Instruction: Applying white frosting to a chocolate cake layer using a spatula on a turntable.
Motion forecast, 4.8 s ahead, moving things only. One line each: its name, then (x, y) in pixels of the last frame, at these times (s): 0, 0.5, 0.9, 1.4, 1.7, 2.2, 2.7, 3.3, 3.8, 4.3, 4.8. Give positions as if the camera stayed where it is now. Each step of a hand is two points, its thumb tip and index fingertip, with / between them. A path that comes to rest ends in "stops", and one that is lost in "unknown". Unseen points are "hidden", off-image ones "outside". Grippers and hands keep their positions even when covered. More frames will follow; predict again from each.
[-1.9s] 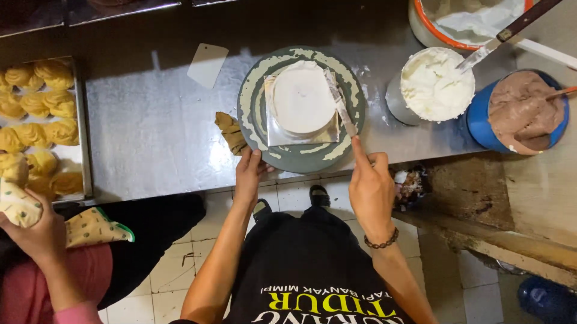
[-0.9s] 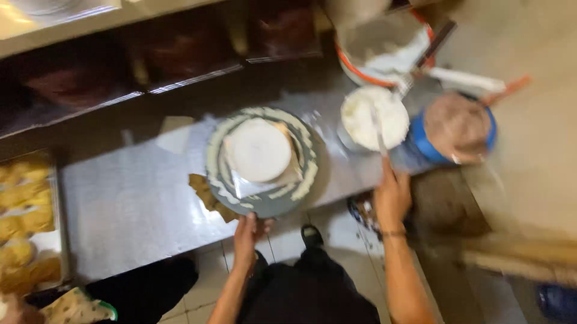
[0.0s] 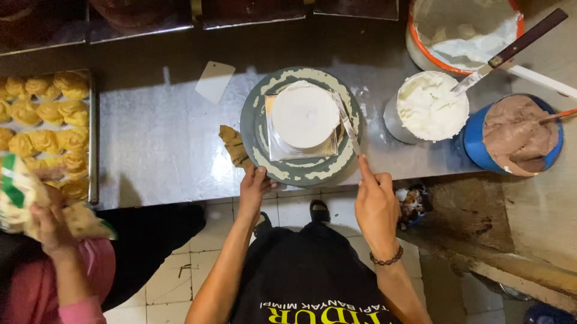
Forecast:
metal icing spatula with black handle: (352, 140) (342, 144) (365, 158) (437, 171) (409, 173) (355, 141) (338, 141) (400, 166) (427, 189) (360, 142) (341, 141)
worn green cake turntable: (300, 127) (301, 128) (303, 124) (300, 124) (302, 126) (301, 126) (299, 125) (296, 124) (288, 126) (303, 128) (303, 128)
white frosted cake on foil board: (305, 117) (304, 118) (307, 113) (302, 113) (304, 115) (304, 117) (302, 117) (297, 115) (289, 119) (305, 120) (304, 120)
left hand: (261, 168)/(265, 161) (263, 169)/(269, 164) (263, 167)/(269, 161) (277, 171)/(285, 171) (252, 156)/(261, 155) (259, 164)/(264, 158) (260, 163)/(267, 161) (253, 173)/(264, 171) (250, 168)/(257, 173) (258, 162)/(266, 158) (261, 165)/(270, 165)
right hand: (362, 183)/(363, 157) (349, 183)/(348, 159) (370, 189)/(369, 164) (429, 219)/(440, 188) (409, 223)/(416, 196) (363, 183)/(362, 159) (346, 187)/(346, 160) (400, 187)/(402, 169) (430, 231)/(433, 206) (366, 186)/(368, 161) (350, 184)/(350, 158)

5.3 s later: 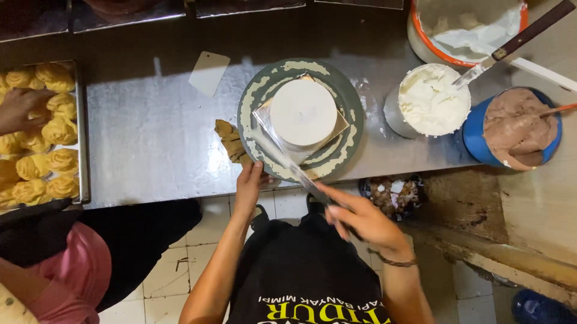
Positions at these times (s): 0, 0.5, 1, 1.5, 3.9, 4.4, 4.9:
metal icing spatula with black handle: (301, 176) (408, 156) (395, 187) (352, 130) hidden hidden hidden
worn green cake turntable: (301, 121) (316, 126) (312, 122) (306, 127) hidden (210, 284) (210, 284)
white frosted cake on foil board: (303, 112) (312, 115) (310, 112) (307, 115) hidden (220, 239) (220, 239)
brown wiping cloth: (230, 140) (230, 140) (230, 140) (230, 140) (261, 201) (264, 226) (279, 219)
left hand: (258, 163)/(266, 163) (266, 175)/(279, 173) (237, 149)/(248, 148) (255, 155)/(266, 155) (266, 196)/(274, 199) (246, 208)/(252, 198) (247, 209)/(243, 204)
right hand: (330, 211)/(319, 185) (402, 173)/(410, 155) (394, 230)/(400, 206) (360, 174)/(360, 147) unknown

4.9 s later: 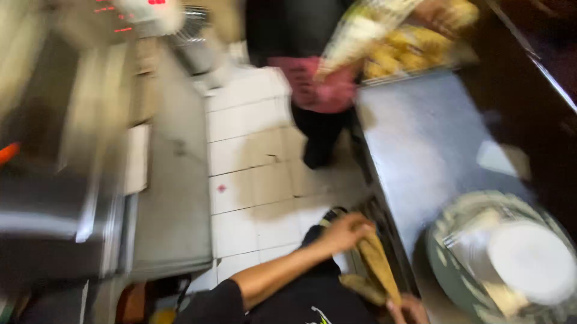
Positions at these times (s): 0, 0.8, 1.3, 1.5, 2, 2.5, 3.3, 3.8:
worn green cake turntable: (500, 265) outside (575, 232) (556, 231) outside (550, 226) outside (532, 230)
white frosted cake on foil board: (527, 263) outside outside (567, 235) outside (560, 229) outside (543, 236)
brown wiping cloth: (374, 265) (466, 317) (430, 299) (424, 282) (441, 299) (451, 309) outside (449, 310)
left hand: (369, 229)/(367, 223) (412, 241)/(409, 224) (414, 257)/(407, 240) (412, 264)/(405, 249) (410, 225)/(408, 218) (407, 253)/(402, 245) (415, 228)/(410, 227) (402, 260)/(404, 254)
right hand: (392, 308)/(394, 306) (474, 312)/(484, 310) (432, 291)/(454, 282) (426, 274)/(446, 263) (453, 299)/(468, 294) (413, 274)/(438, 259) (438, 294)/(457, 288) (414, 271)/(439, 259)

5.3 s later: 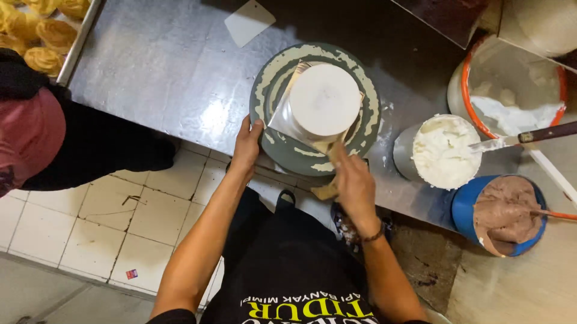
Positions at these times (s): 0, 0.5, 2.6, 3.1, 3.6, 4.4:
worn green cake turntable: (315, 110) (319, 100) (330, 103) stops
white frosted cake on foil board: (325, 101) (327, 87) hidden (337, 86) (337, 86) (335, 97)
brown wiping cloth: (329, 167) hidden (161, 172) (211, 48) (213, 54) (213, 54)
left hand: (259, 117)/(260, 110) (272, 130)/(272, 124) (160, 165)/(160, 156) (238, 97)/(203, 63) (269, 81)/(272, 59) (275, 73)/(276, 67)
right hand: (338, 164)/(340, 141) (327, 150)/(335, 129) unknown

